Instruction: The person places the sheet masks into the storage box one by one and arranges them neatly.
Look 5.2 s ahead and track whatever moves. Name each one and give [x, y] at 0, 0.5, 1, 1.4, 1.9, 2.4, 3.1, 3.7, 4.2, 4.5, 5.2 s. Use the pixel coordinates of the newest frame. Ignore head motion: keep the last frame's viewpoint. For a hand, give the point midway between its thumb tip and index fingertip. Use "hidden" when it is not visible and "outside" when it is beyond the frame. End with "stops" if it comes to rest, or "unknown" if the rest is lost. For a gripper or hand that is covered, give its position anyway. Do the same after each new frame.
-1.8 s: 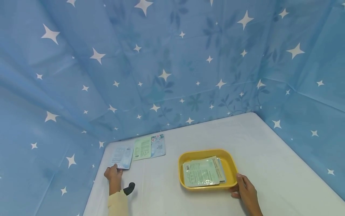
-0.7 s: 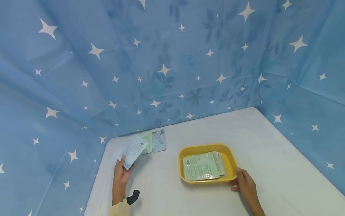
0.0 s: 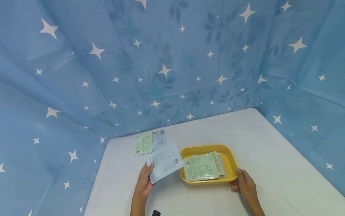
pale blue sheet mask packet: [164, 162] [177, 172] [186, 167] [189, 163] [196, 161] [202, 165] stops
left hand: [155, 160] [166, 167] [179, 163] [183, 158] [188, 155] [194, 152] [173, 156] [154, 166] [147, 163] [145, 159] [140, 153]

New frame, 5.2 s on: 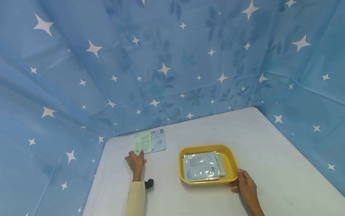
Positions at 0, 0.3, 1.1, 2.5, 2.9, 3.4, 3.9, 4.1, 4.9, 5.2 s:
light green sheet mask packet: [143, 143] [143, 143] [143, 143] [138, 146] [134, 151] [134, 150] [139, 144] [147, 147] [179, 168] [182, 169]
left hand: [139, 153] [139, 153] [138, 154] [132, 151] [127, 155] [130, 153] [133, 148] [140, 149] [169, 165] [171, 165]

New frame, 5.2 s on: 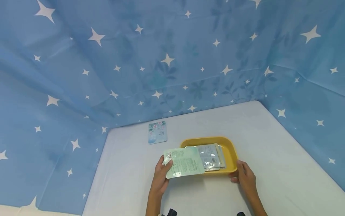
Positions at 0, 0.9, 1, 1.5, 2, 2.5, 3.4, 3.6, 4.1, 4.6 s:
light green sheet mask packet: [184, 162] [194, 156] [194, 155] [201, 154] [205, 157] stops
left hand: [174, 157] [187, 150] [188, 149] [190, 150] [196, 147] [183, 147] [162, 158] [159, 156] [155, 150] [153, 140]

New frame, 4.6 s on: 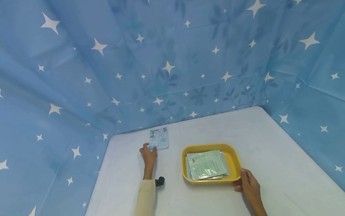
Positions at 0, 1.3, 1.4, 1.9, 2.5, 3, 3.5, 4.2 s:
blue floral sheet mask packet: [159, 139] [158, 138] [158, 138] [158, 139] [158, 141] [163, 144] [180, 155] [193, 162]
left hand: [155, 146] [156, 148] [156, 148] [155, 147] [150, 145] [153, 144] [169, 151] [183, 155]

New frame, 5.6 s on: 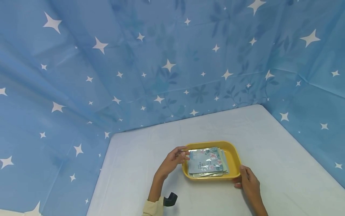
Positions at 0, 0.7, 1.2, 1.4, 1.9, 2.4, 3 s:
left hand: [189, 151] [191, 156] [188, 165] [185, 169] [185, 177] [189, 177] [189, 172]

